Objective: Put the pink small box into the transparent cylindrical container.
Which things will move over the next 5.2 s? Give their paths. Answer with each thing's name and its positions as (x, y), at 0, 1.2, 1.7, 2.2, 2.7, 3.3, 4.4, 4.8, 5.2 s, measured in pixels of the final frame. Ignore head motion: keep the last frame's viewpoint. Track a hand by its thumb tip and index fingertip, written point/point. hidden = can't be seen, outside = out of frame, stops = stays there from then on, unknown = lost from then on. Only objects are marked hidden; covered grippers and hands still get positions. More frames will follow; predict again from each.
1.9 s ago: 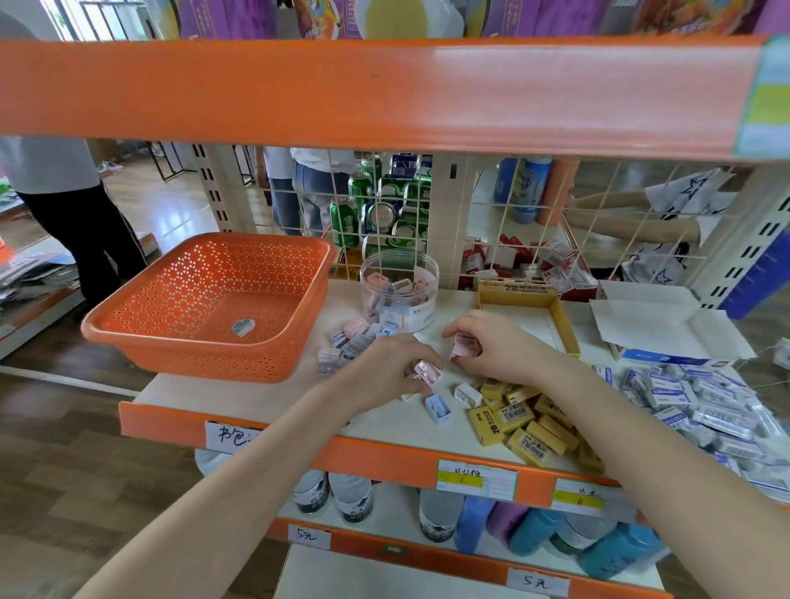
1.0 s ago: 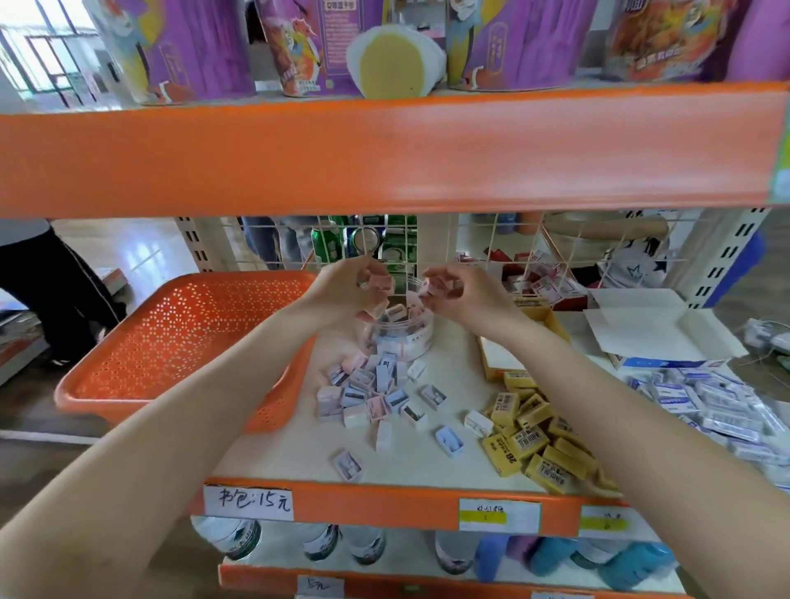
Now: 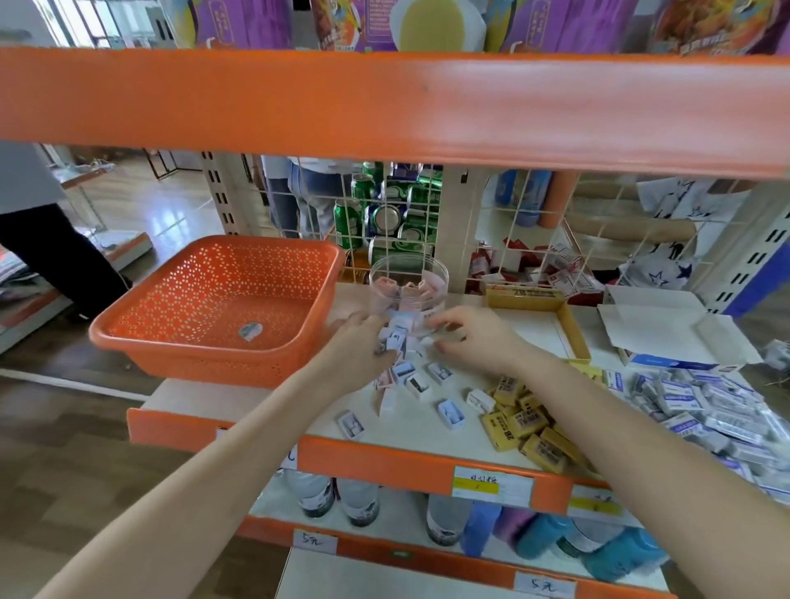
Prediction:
handful of small pastel boxes: hidden (372, 359) (361, 355) (379, 348) (374, 344) (377, 283) hidden hidden hidden
handful of small pastel boxes: hidden (405, 363) (411, 356) (430, 360) (424, 351) (452, 268) hidden hidden hidden
left hand: (390, 351)/(387, 315) (391, 373)/(387, 332) (374, 362)/(372, 352) (385, 361)/(385, 334) (376, 354)/(377, 344) (387, 284)/(389, 272) (399, 349)/(391, 325) (399, 350)/(397, 332) (400, 347)/(394, 324)
right hand: (433, 342)/(420, 326) (393, 383)/(380, 336) (407, 367)/(397, 338) (424, 368)/(416, 348) (415, 357)/(410, 337) (440, 264)/(441, 250) (426, 360)/(419, 328) (423, 360)/(421, 331) (431, 355)/(423, 329)

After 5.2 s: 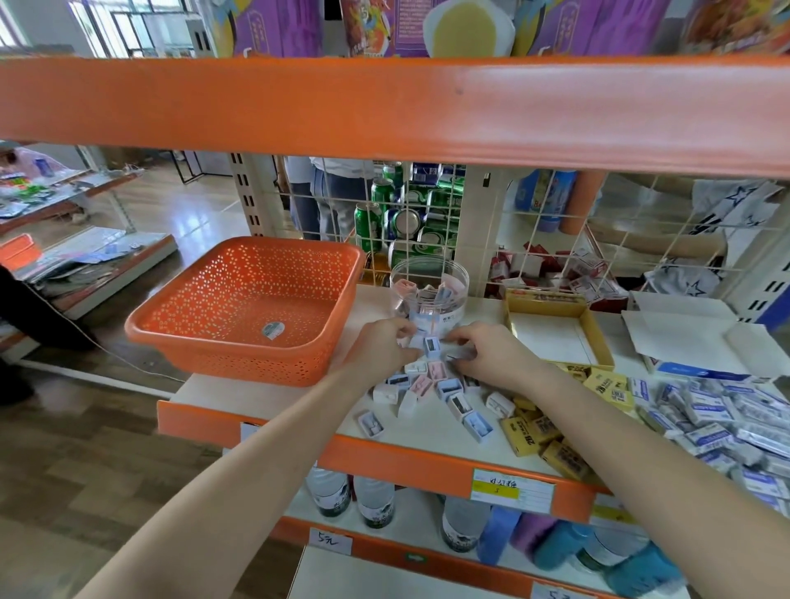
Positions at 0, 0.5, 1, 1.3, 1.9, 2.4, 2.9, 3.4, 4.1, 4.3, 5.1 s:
handful of small pastel boxes: (405, 340) (410, 345) (411, 341) (419, 317) (406, 286) hidden hidden hidden hidden hidden hidden
handful of small pastel boxes: (457, 351) (459, 349) (455, 342) (456, 304) (463, 279) hidden hidden hidden hidden hidden hidden
handful of small pastel boxes: hidden hidden hidden hidden hidden hidden hidden (454, 394) (455, 398) (454, 399) (481, 400)
left hand: (420, 348)/(413, 326) (405, 353)/(408, 334) (412, 349)/(413, 335) (414, 322)/(417, 305) (409, 289)/(416, 269) (434, 344)/(445, 321) (440, 364)/(447, 349) (428, 380)/(440, 353) (428, 406)/(442, 349) (428, 401)/(444, 359) (439, 378)/(448, 356)
right hand: (450, 358)/(442, 331) (452, 356)/(444, 330) (446, 352)/(435, 325) (447, 309)/(444, 289) (453, 278)/(453, 262) (458, 320)/(449, 319) (455, 387)/(457, 363) (459, 409)/(467, 378) (444, 407)/(456, 357) (438, 410)/(456, 358) (462, 406)/(480, 361)

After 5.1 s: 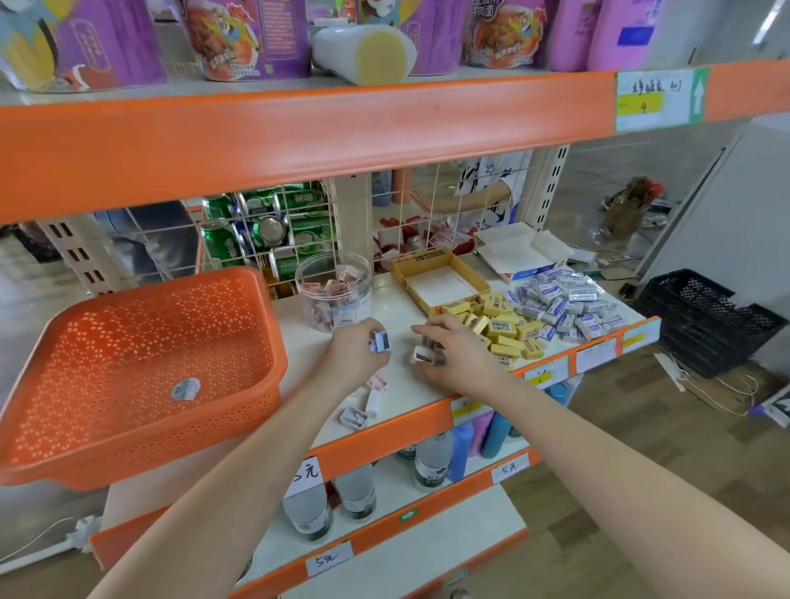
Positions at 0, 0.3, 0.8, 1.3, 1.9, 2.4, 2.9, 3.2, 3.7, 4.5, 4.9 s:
handful of small pastel boxes: (379, 341) (381, 337) (374, 319) (313, 262) hidden hidden hidden hidden hidden hidden hidden
handful of small pastel boxes: (427, 352) (428, 353) (420, 339) (369, 266) hidden hidden hidden hidden hidden hidden hidden
handful of small pastel boxes: hidden hidden hidden hidden hidden hidden (358, 390) (360, 381) (361, 378) (367, 383) (358, 367)
handful of small pastel boxes: hidden hidden hidden (436, 367) (436, 367) (436, 367) (412, 365) stops
left hand: (386, 352)/(383, 332) (381, 349)/(382, 325) (374, 327)/(377, 299) (310, 274)/(312, 245) (319, 272)/(318, 249) (387, 379)/(389, 328) (376, 409)/(366, 357) (372, 392)/(363, 351) (380, 392)/(366, 343) (368, 393)/(373, 359) (362, 369)/(367, 352)
right hand: (417, 363)/(412, 323) (418, 364)/(414, 325) (411, 352)/(409, 316) (357, 280)/(359, 251) (361, 274)/(353, 267) (404, 347)/(393, 334) (411, 369)/(393, 346) (393, 387)/(376, 346) (396, 386)/(393, 340) (410, 378)/(399, 362) (413, 377)/(403, 360)

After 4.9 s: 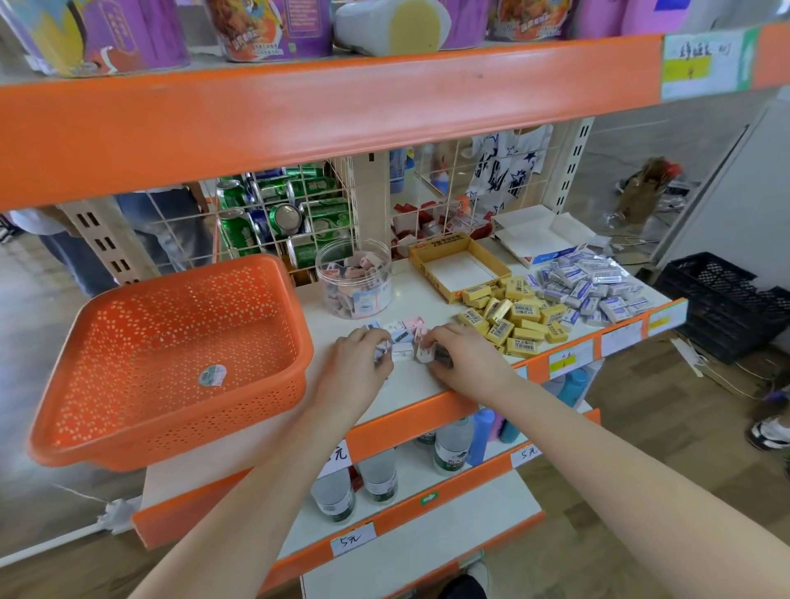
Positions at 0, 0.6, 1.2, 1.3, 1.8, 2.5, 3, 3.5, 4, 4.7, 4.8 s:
handful of small pastel boxes: (381, 352) (374, 375) (384, 351) (381, 323) (340, 252) hidden hidden hidden hidden hidden hidden
handful of small pastel boxes: (431, 352) (423, 351) (421, 321) (421, 306) (388, 236) hidden hidden hidden hidden hidden hidden
handful of small pastel boxes: hidden hidden hidden hidden (406, 323) (406, 323) (411, 328) (411, 333) (410, 347) (411, 332) (409, 327)
left hand: (386, 354)/(390, 337) (385, 383)/(386, 359) (395, 359)/(398, 340) (395, 334)/(395, 315) (349, 265)/(345, 242) (376, 275)/(383, 252) (403, 352)/(380, 306) (393, 356)/(388, 337) (389, 363)/(392, 343) (391, 364)/(380, 329) (393, 361)/(383, 332)
right hand: (437, 361)/(426, 345) (423, 360)/(415, 342) (411, 332)/(409, 314) (403, 319)/(404, 300) (371, 237)/(375, 227) (401, 270)/(391, 270) (419, 340)/(392, 305) (408, 351)/(393, 327) (415, 354)/(394, 340) (410, 347)/(398, 333) (411, 342)/(400, 327)

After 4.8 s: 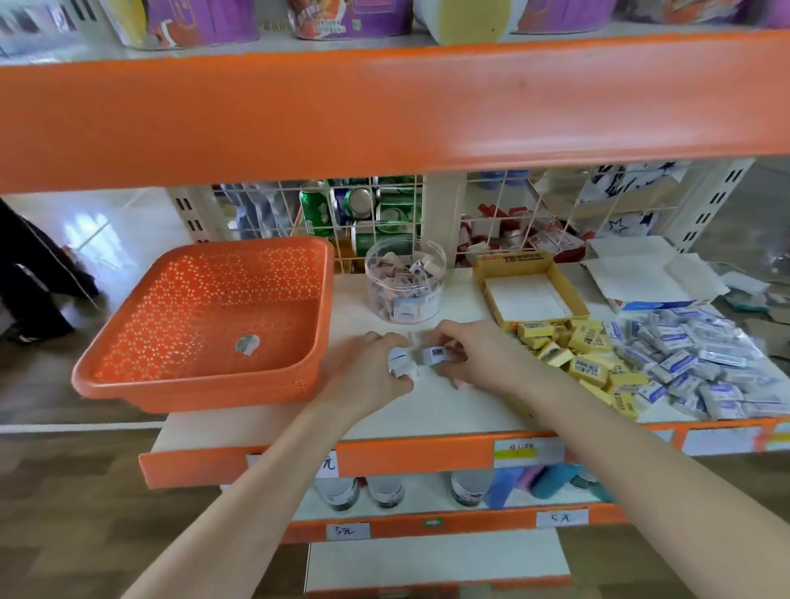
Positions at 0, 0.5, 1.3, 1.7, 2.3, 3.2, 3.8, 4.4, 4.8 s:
handful of small pastel boxes: (400, 362) (398, 294) hidden hidden hidden hidden hidden hidden hidden
handful of small pastel boxes: (434, 354) (452, 262) hidden hidden hidden hidden hidden hidden hidden
small white box: hidden (425, 336) (425, 336) (425, 336) (402, 341) hidden hidden hidden hidden
small pink box: hidden (470, 296) (472, 321) (472, 321) (448, 322) hidden hidden hidden hidden
left hand: (413, 382)/(413, 347) (407, 310)/(400, 273) (395, 259)/(388, 224) (428, 323)/(427, 305) (403, 354)/(402, 337) (407, 295)/(410, 276) (391, 295)/(390, 287) (410, 320)/(417, 297) (494, 345)/(512, 338)
right hand: (439, 367)/(432, 347) (436, 277)/(440, 259) (421, 235)/(420, 227) (445, 255)/(441, 256) (435, 327)/(426, 326) (437, 290)/(421, 261) (439, 302)/(421, 280) (439, 327)/(425, 286) (548, 342)/(535, 317)

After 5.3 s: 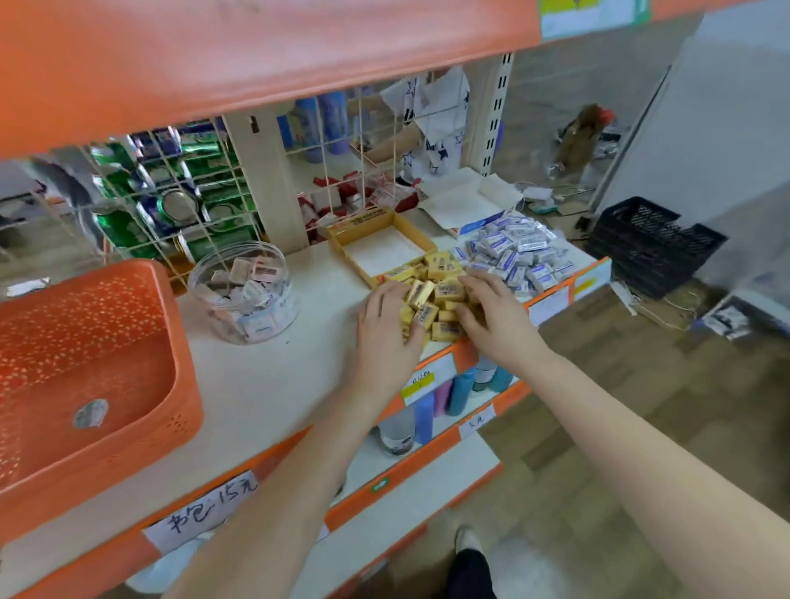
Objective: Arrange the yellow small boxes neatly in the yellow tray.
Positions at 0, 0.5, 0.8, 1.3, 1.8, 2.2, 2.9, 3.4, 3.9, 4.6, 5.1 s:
small yellow 2B box: hidden hidden (435, 263) (425, 241) (406, 230) (371, 238) (361, 233) (392, 235) (407, 229) (383, 231) (363, 236)
small yellow 2B box: hidden hidden hidden hidden hidden (389, 275) (358, 258) (364, 242) (371, 245) (345, 243) (346, 244)
left hand: (414, 318)/(406, 288) (417, 312)/(406, 284) (425, 283)/(408, 257) (425, 251)/(412, 233) (403, 263)/(391, 250) (407, 271)/(396, 264) (350, 257)/(342, 249) (362, 244)/(350, 238) (352, 248)/(359, 228) (350, 245)/(342, 236) (332, 244)/(338, 241)
right hand: (459, 305)/(459, 274) (446, 283)/(435, 260) (435, 269)/(420, 240) (420, 256)/(403, 229) (414, 232)/(395, 220) (376, 240)/(367, 228) (357, 229)/(348, 229) (376, 252)/(363, 242) (413, 234)/(400, 222) (393, 228)/(375, 220) (373, 231)/(362, 224)

